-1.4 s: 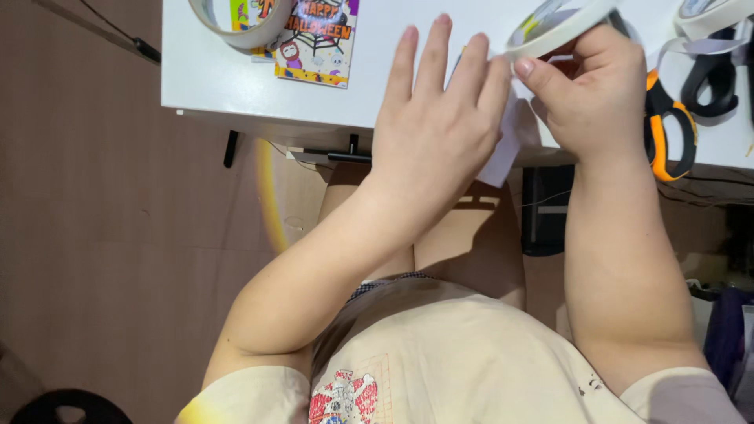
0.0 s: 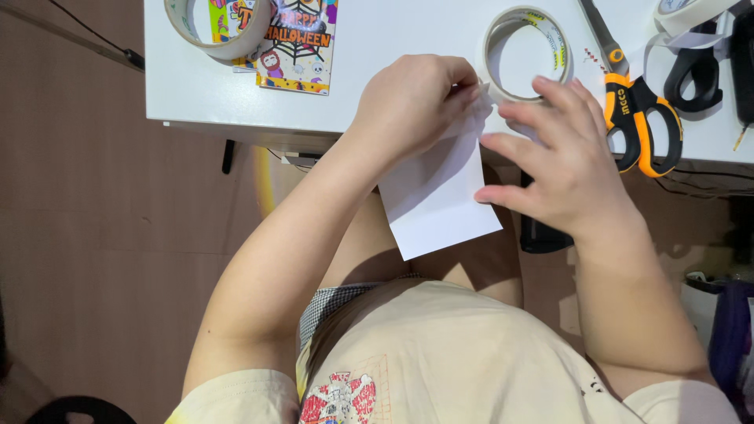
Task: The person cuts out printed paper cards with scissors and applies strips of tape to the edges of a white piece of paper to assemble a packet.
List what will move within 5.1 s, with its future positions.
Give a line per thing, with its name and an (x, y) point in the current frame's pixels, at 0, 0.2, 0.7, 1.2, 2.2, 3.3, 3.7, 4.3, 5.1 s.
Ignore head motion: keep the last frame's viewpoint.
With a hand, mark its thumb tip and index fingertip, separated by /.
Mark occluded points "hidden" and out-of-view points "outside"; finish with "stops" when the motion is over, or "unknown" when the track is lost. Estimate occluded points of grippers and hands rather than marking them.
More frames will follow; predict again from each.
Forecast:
white paper with Halloween-printed side: (438, 188) (447, 161) (442, 167) (438, 172) (437, 173) (435, 172) (434, 165) (433, 155) (400, 97)
orange and black scissors: (628, 97) (628, 97) (623, 108) (499, 220) (491, 191) (488, 209) (488, 203) (532, 160) (614, 62)
left hand: (473, 88)/(466, 97) (471, 94)/(468, 104) (450, 97)/(464, 74) (448, 103)/(458, 63) (445, 108)/(462, 63) (443, 108)/(460, 64) (444, 108)/(460, 65) (437, 108)/(459, 60) (443, 125)/(444, 121)
right hand: (475, 193)/(494, 138) (573, 157)/(598, 133) (612, 156)/(647, 113) (506, 260)/(505, 211) (483, 225)/(484, 177) (482, 226)/(477, 188) (479, 222)/(483, 186) (537, 212)/(549, 157) (615, 107)/(629, 46)

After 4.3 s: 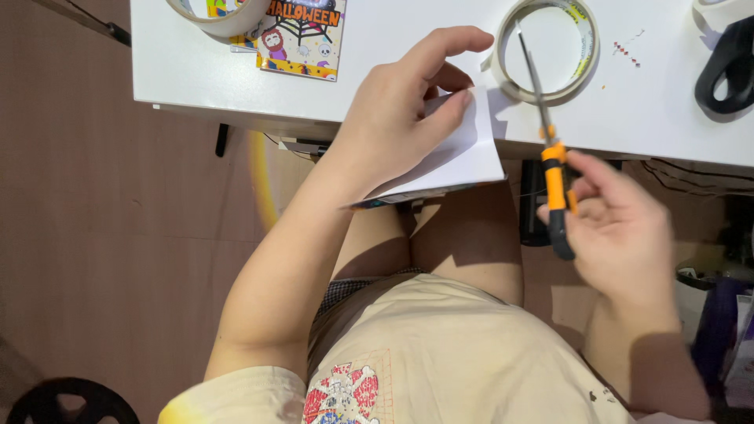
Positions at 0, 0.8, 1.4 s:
white paper with Halloween-printed side: (450, 153) (415, 87) (427, 108)
orange and black scissors: (553, 159) (648, 55) (652, 63)
left hand: (457, 101)/(486, 47) (460, 119)/(461, 114) (417, 123)/(420, 88)
right hand: (551, 213)/(567, 155) (642, 104)/(664, 38) (454, 123)/(459, 111)

